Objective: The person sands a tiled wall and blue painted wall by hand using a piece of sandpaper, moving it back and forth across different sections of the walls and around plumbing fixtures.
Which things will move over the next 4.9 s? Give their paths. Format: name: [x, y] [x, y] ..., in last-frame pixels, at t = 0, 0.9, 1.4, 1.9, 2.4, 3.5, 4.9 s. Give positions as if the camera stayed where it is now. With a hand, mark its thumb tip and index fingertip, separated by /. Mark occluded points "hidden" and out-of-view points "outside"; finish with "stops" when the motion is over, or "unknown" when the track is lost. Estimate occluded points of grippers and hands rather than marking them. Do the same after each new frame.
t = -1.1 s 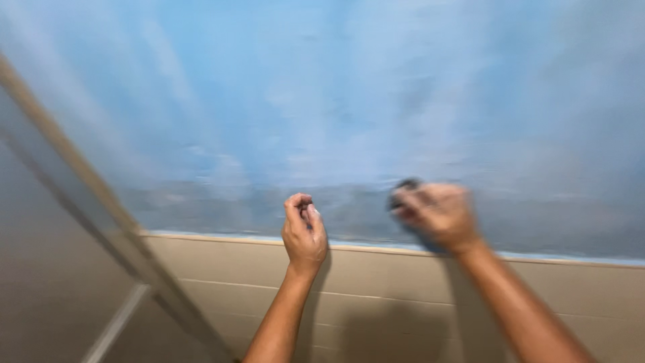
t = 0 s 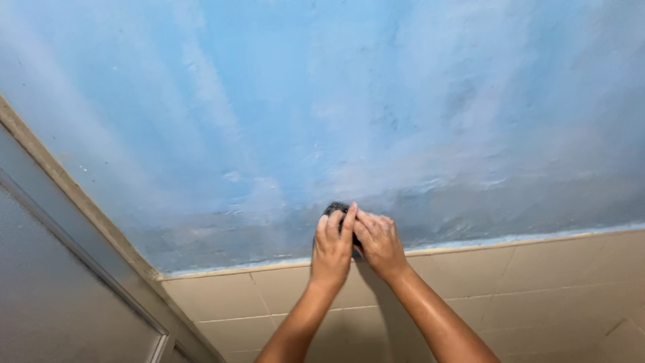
dark folded piece of sandpaper: [341, 218] [414, 76] [348, 95] [311, 142] [253, 200] [177, 260] [498, 246]
left hand: [348, 235]/[354, 206] [273, 149]/[265, 114] [216, 186]/[206, 153] [241, 241]/[230, 213] [219, 272]/[209, 250] [188, 292]/[182, 284] [501, 260]/[488, 235]
right hand: [356, 236]/[356, 215] [395, 72]/[411, 75] [312, 109]/[311, 99] [293, 166]/[298, 153] [258, 220]/[251, 203] [180, 284]/[164, 267] [512, 253]/[502, 237]

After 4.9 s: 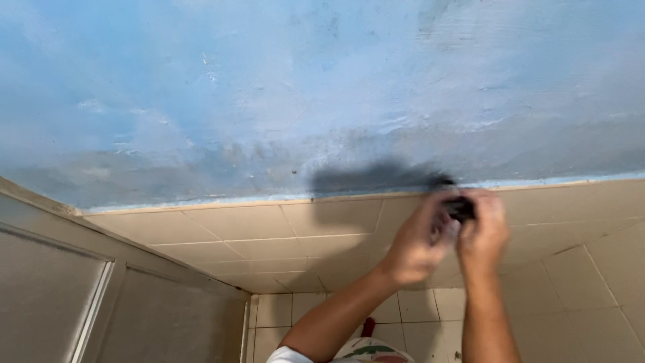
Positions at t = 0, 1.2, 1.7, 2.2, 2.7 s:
dark folded piece of sandpaper: [457, 208] [415, 210] [340, 191] [193, 214] outside
left hand: [455, 229]/[450, 195] [382, 224]/[383, 208] [235, 212]/[233, 195] [183, 213]/[187, 207] outside
right hand: [469, 214]/[464, 195] [423, 213]/[435, 201] [350, 196]/[362, 186] [204, 219]/[217, 197] outside

